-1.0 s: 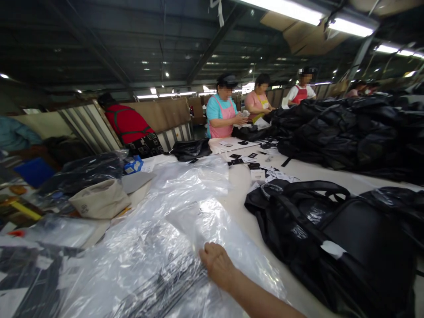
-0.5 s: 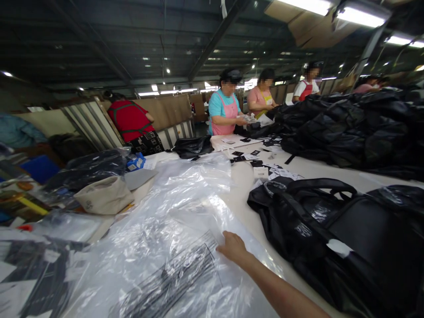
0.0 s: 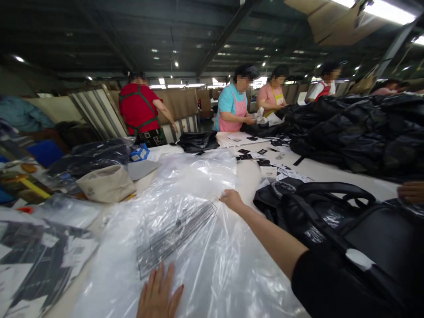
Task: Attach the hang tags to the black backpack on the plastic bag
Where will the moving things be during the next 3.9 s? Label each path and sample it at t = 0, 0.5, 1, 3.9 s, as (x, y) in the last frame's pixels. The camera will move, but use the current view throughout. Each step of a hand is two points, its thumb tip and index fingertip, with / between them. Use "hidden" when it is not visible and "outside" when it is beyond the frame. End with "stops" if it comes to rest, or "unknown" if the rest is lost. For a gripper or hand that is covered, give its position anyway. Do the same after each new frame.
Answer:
clear plastic bag with printed text: (179, 243) (177, 245) (176, 253) (181, 283)
left hand: (177, 285)/(175, 264) (171, 280)/(167, 259) (169, 283)/(168, 259) outside
right hand: (219, 200)/(221, 197) (231, 215)/(239, 213) (234, 216)/(230, 216) (240, 253)/(246, 255)

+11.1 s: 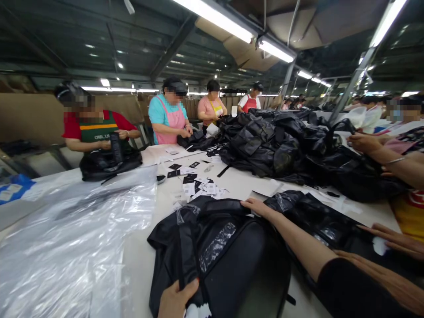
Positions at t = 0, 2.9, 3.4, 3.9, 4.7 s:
black backpack: (222, 261) (219, 271) outside hidden hidden

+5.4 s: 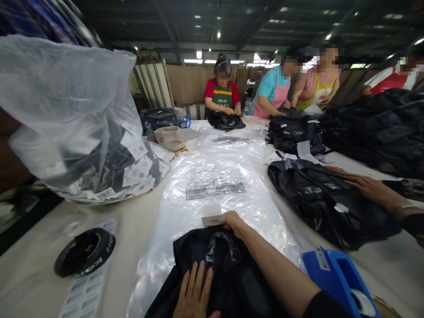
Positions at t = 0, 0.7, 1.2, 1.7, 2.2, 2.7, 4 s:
folded black and white barcode hang tag: (213, 220) (210, 224) (216, 236) (214, 257) (216, 251) (213, 252) (219, 261)
left hand: (216, 306)/(213, 271) (214, 229)/(204, 218) (212, 236)/(204, 227) (214, 249)/(209, 247) (210, 235)/(211, 237) (208, 239)/(210, 241) (210, 251)/(208, 244)
right hand: (216, 208)/(217, 217) (222, 234)/(217, 233) (230, 238)/(225, 238) (232, 258)/(224, 255) (223, 245)/(222, 238) (225, 252)/(218, 230) (234, 227)/(234, 239)

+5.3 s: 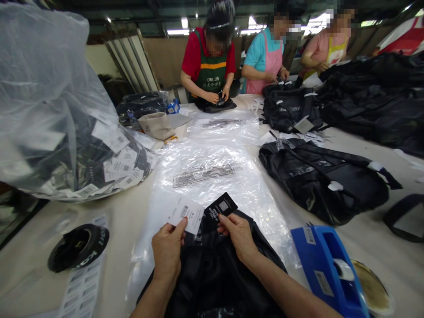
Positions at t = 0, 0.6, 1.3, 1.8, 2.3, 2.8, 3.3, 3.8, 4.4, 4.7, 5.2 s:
folded black and white barcode hang tag: (186, 215) (184, 221) (209, 213) (206, 231) (207, 229) (212, 223) (199, 228) (193, 228) (183, 227) (183, 228) (189, 237)
small black QR code hang tag: (221, 208) (219, 208) (230, 202) (223, 206) (221, 209) (222, 209) (223, 210) stops
left hand: (187, 217)/(182, 231) (185, 224)/(181, 232) (183, 220)/(187, 231) (182, 224)/(193, 203) (186, 239)/(210, 229) (222, 247)/(236, 240) (188, 230)/(193, 232) (179, 232)/(184, 232) (181, 236)/(175, 234) (182, 235)/(176, 233) (175, 240)/(185, 234)

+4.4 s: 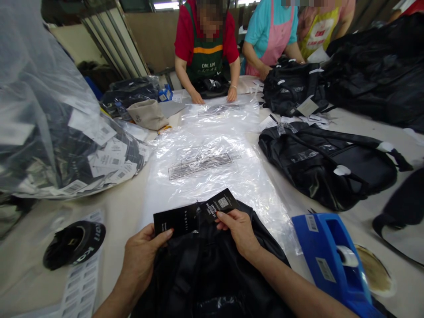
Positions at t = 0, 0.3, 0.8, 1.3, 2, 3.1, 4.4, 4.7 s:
folded black and white barcode hang tag: (176, 222) (177, 222) (182, 232) (182, 223) (181, 221) (187, 234) (182, 228) (180, 228)
left hand: (174, 231)/(169, 229) (175, 230)/(170, 228) (167, 236)/(179, 229) (175, 232)/(175, 214) (167, 243)/(179, 229) (169, 248)/(180, 248) (169, 243)/(171, 233) (168, 236)/(165, 225)

